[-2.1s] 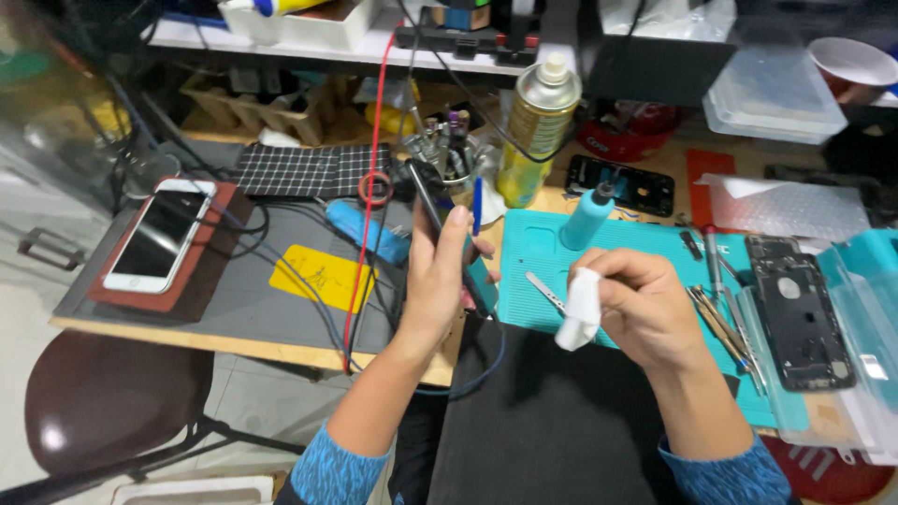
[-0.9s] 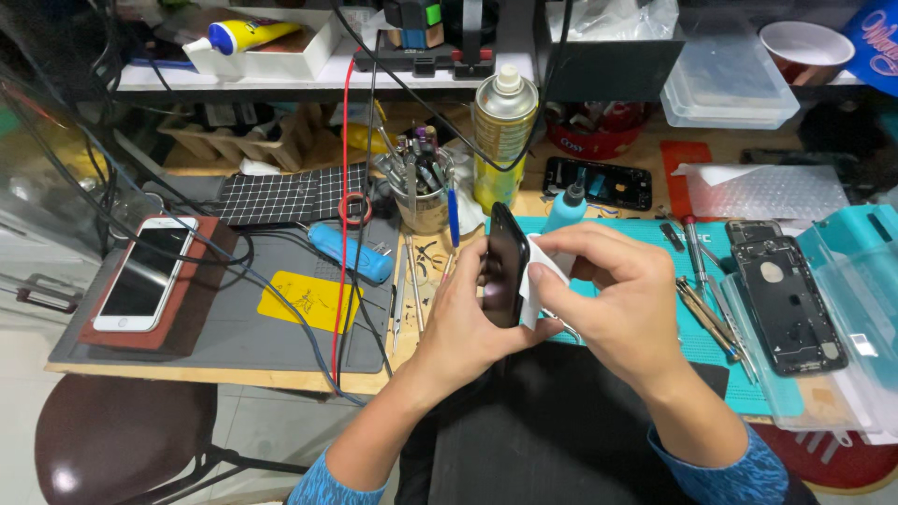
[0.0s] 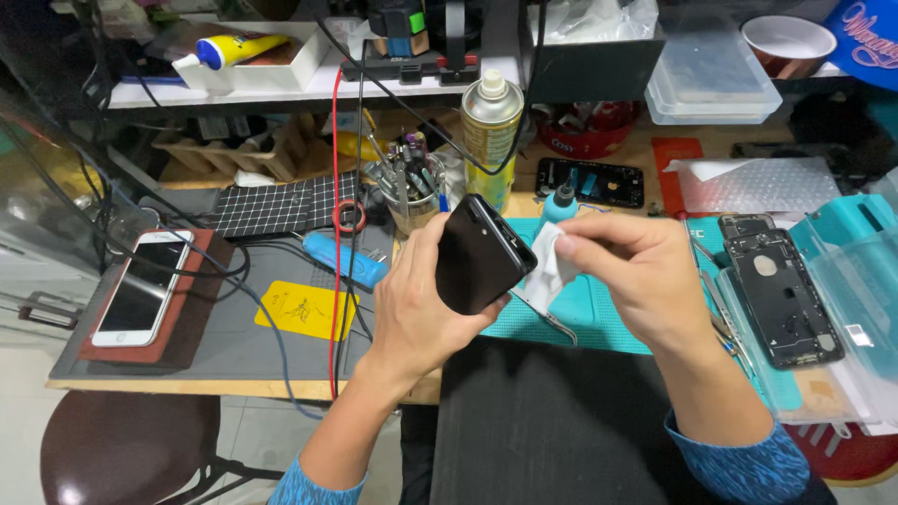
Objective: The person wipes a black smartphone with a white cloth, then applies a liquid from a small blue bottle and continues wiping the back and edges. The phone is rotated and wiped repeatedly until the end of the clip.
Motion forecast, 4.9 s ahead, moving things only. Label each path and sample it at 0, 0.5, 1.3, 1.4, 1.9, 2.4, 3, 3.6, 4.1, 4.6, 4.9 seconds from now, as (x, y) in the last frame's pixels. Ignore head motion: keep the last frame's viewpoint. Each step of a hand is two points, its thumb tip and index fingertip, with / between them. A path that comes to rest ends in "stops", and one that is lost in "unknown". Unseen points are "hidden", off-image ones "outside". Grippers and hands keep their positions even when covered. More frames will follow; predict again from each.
black smartphone: (477, 257) (486, 275) (489, 299) (487, 296) (487, 308) (486, 313) (492, 276) (390, 246) (403, 248) (437, 243) (464, 231)
white cloth: (547, 267) (558, 311) (561, 316) (557, 312) (550, 310) (554, 310) (566, 297) (563, 273) stops
left hand: (503, 298)/(447, 210) (482, 304)/(462, 223) (476, 332)/(471, 246) (476, 331)/(468, 246) (482, 343)/(476, 256) (465, 353)/(481, 258) (476, 317)/(476, 224) (330, 225)/(434, 197) (353, 229)/(411, 193) (371, 218)/(456, 196) (432, 220)/(455, 201)
right hand: (565, 243)/(555, 230) (557, 283)/(546, 283) (549, 293)/(545, 294) (546, 289)/(540, 291) (540, 282)/(532, 281) (544, 282)/(538, 285) (566, 269)/(557, 267) (569, 252)/(565, 236) (432, 327)/(453, 234) (491, 279)/(470, 263) (510, 271)/(487, 251)

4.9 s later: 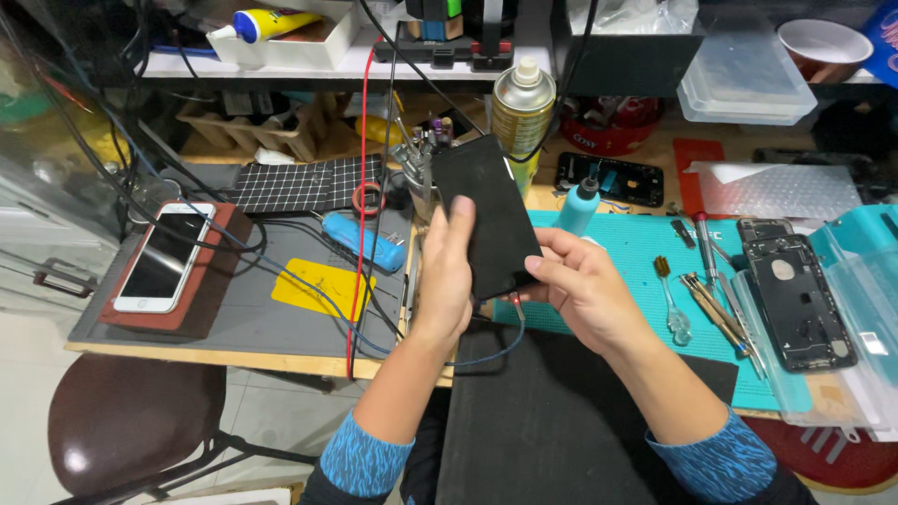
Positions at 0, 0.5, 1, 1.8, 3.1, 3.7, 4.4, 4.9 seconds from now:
black smartphone: (487, 217) (454, 208) (531, 227) outside (613, 18) hidden hidden hidden
white cloth: (591, 245) (591, 245) (591, 245) (591, 245) (583, 261) (590, 258) (585, 271) (586, 292)
blue charging cable: (344, 317) (344, 317) (344, 317) (455, 189) (450, 166) stops
left hand: (460, 203)/(482, 186) (472, 220)/(442, 172) (504, 237)/(510, 192) (399, 203)/(412, 175) (568, 260)/(555, 250) (585, 245)/(580, 241) (579, 263)/(575, 259) (573, 278)/(568, 271)
right hand: (533, 258)/(510, 238) (497, 267)/(484, 228) (577, 279)/(560, 240) (725, 33)/(702, 23) (625, 215)/(634, 202) (600, 257)/(606, 226) (582, 276)/(597, 278) (595, 292)/(598, 291)

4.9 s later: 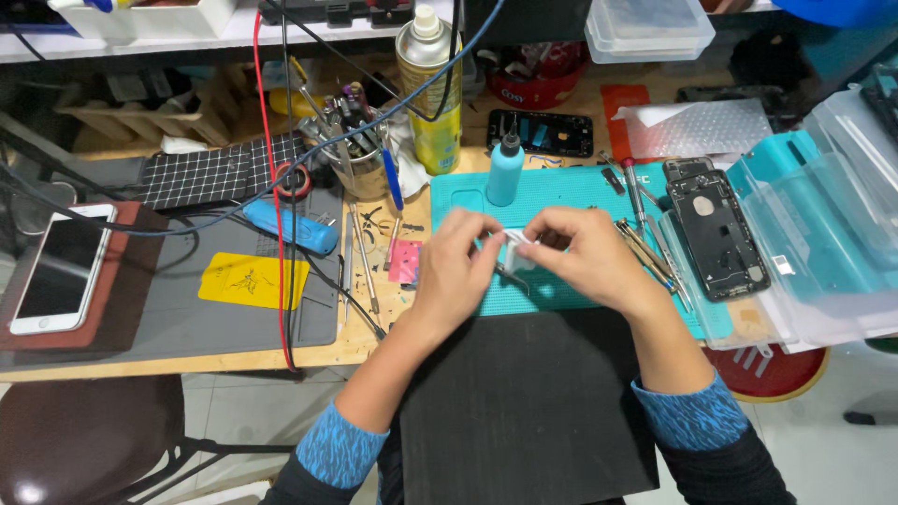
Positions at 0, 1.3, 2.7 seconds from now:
white cloth: (516, 250) (376, 224) (376, 224)
small blue bottle: (505, 171) (505, 171) (482, 108)
curved metal tweezers: (512, 281) (481, 254) (624, 118)
left hand: (498, 237)/(494, 231) (449, 235)/(446, 214) (482, 140)/(468, 67)
right hand: (521, 248)/(525, 247) (500, 272)/(501, 256) (611, 141)/(613, 146)

